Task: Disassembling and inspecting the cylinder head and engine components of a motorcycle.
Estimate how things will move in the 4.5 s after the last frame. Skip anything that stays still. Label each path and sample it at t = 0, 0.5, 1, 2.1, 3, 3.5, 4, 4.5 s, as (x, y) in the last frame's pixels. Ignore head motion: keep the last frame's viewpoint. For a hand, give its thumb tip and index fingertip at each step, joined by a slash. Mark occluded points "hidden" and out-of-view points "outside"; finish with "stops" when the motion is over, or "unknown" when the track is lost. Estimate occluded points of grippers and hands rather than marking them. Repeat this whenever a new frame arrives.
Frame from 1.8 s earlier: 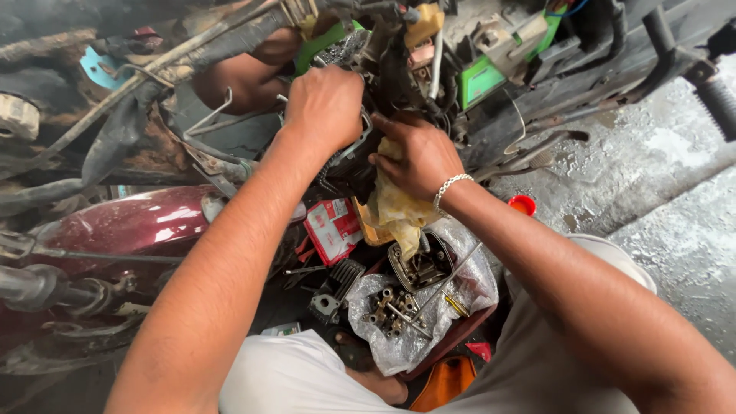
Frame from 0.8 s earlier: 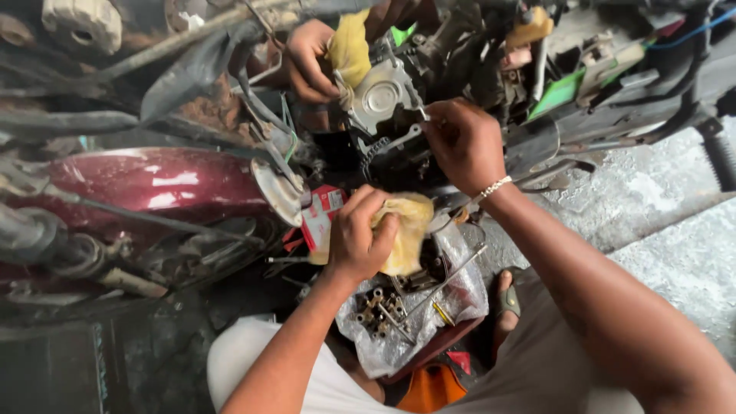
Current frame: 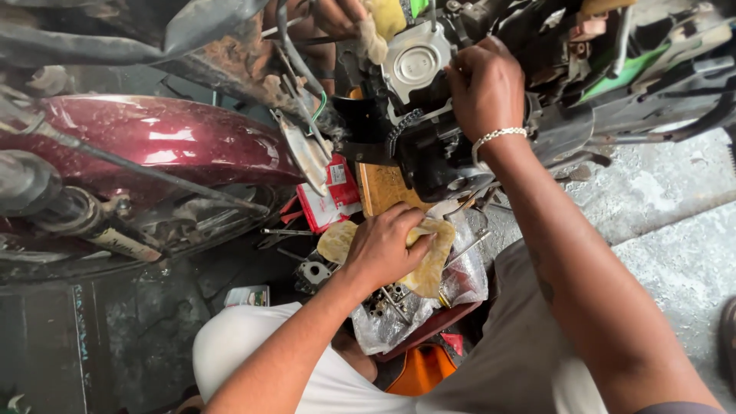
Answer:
yellow cleaning rag: (423, 255) (417, 266) (421, 255) (487, 121) (498, 129) (497, 129) (482, 107) (495, 120)
left hand: (432, 236)/(422, 220) (428, 252)/(417, 238) (416, 240)/(412, 224) (477, 288)/(489, 260) (468, 282)/(475, 261) (462, 271)/(472, 264) (465, 281)/(474, 266) (481, 304)/(480, 290)
right hand: (449, 69)/(459, 65) (453, 64)/(461, 56) (451, 76)/(463, 67) (414, 73)/(422, 82) (424, 59)/(436, 61) (417, 61)/(429, 65) (406, 39)/(435, 25) (418, 39)/(428, 45)

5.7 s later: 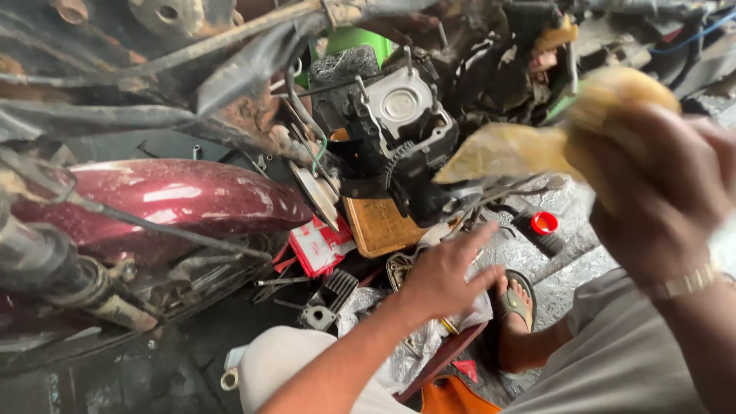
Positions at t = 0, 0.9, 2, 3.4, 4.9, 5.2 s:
yellow cleaning rag: (558, 138) (549, 267) (580, 298) (557, 307) (578, 328) (580, 320)
finned metal cylinder head: (328, 302) (328, 302) (346, 302) (299, 327) (471, 315) (486, 314)
left hand: (499, 272)/(494, 226) (404, 327)/(393, 301) (357, 316)/(332, 298) (306, 327)/(263, 305) outside/(419, 286) outside/(490, 332)
right hand: (566, 152)/(565, 140) (542, 246)/(567, 246) (549, 299)/(540, 264) (515, 297)/(509, 271) (558, 323)/(521, 288) (560, 309)/(531, 292)

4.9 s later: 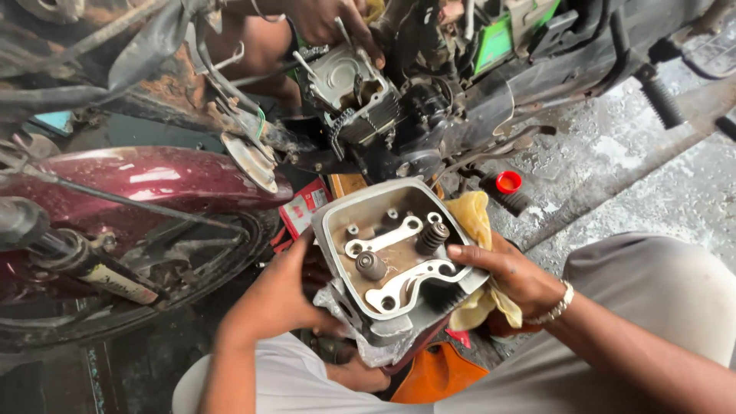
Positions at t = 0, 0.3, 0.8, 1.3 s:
yellow cleaning rag: (477, 259) (489, 256) (461, 227) (473, 212)
finned metal cylinder head: (397, 259) (411, 258) (368, 238) (361, 211)
left hand: (330, 329)/(334, 227) (396, 331)/(365, 250) (358, 268)/(333, 227) (303, 216)/(307, 205)
right hand: (452, 252)/(434, 230) (467, 246)/(450, 235) (470, 198)/(441, 212) (468, 216)/(474, 178)

